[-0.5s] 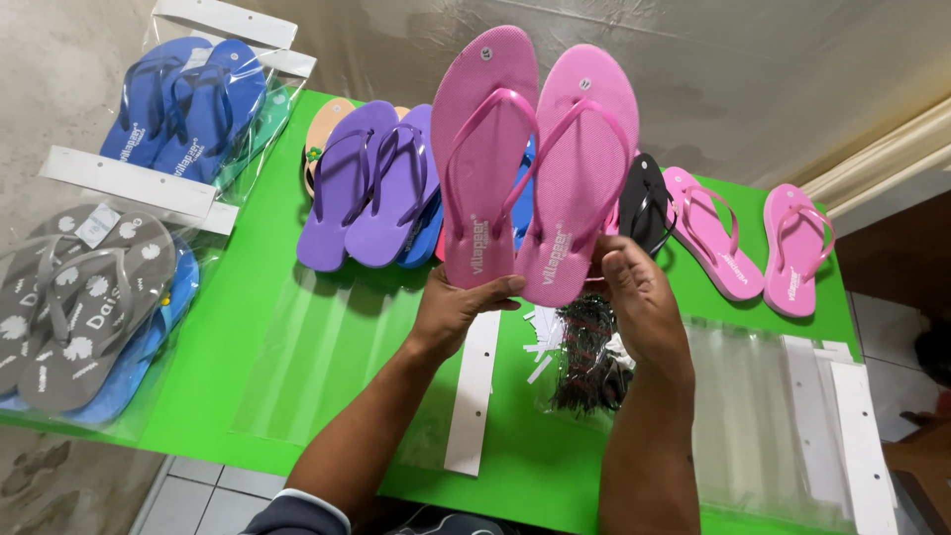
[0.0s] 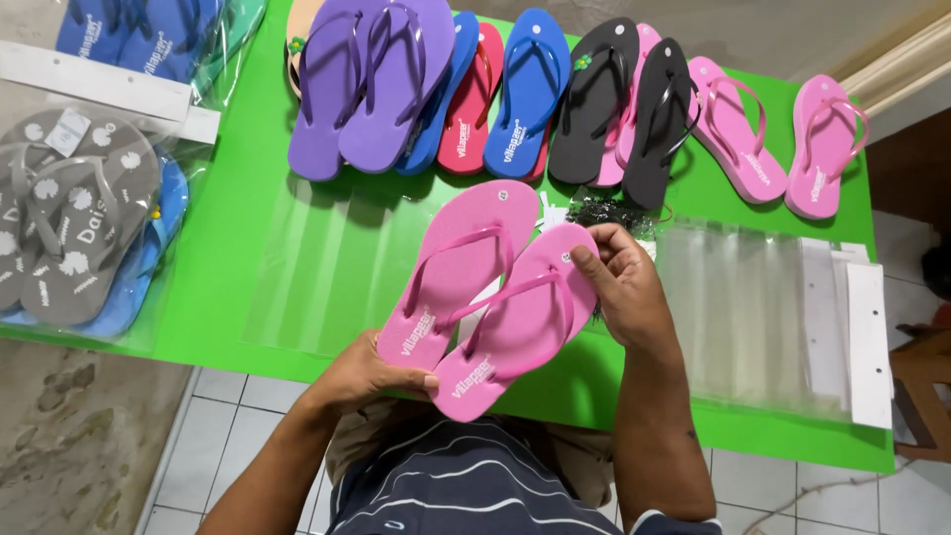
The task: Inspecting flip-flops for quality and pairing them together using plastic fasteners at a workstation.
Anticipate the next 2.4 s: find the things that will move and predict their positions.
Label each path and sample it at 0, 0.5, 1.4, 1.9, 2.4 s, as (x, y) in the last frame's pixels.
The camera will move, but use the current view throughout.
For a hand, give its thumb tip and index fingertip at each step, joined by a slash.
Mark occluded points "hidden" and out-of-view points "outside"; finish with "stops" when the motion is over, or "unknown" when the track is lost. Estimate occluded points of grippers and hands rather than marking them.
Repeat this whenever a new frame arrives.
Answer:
pair of pink flip-flops: (490, 297) (531, 393) (625, 390) (619, 384) (608, 353)
left hand: (439, 386)/(435, 366) (445, 443)/(442, 421) (500, 289)/(480, 250) (496, 289)/(483, 239) (480, 289)/(470, 234)
right hand: (582, 243)/(577, 232) (597, 351)/(591, 345) (697, 377)/(685, 372) (693, 370)/(680, 364) (680, 333)/(668, 328)

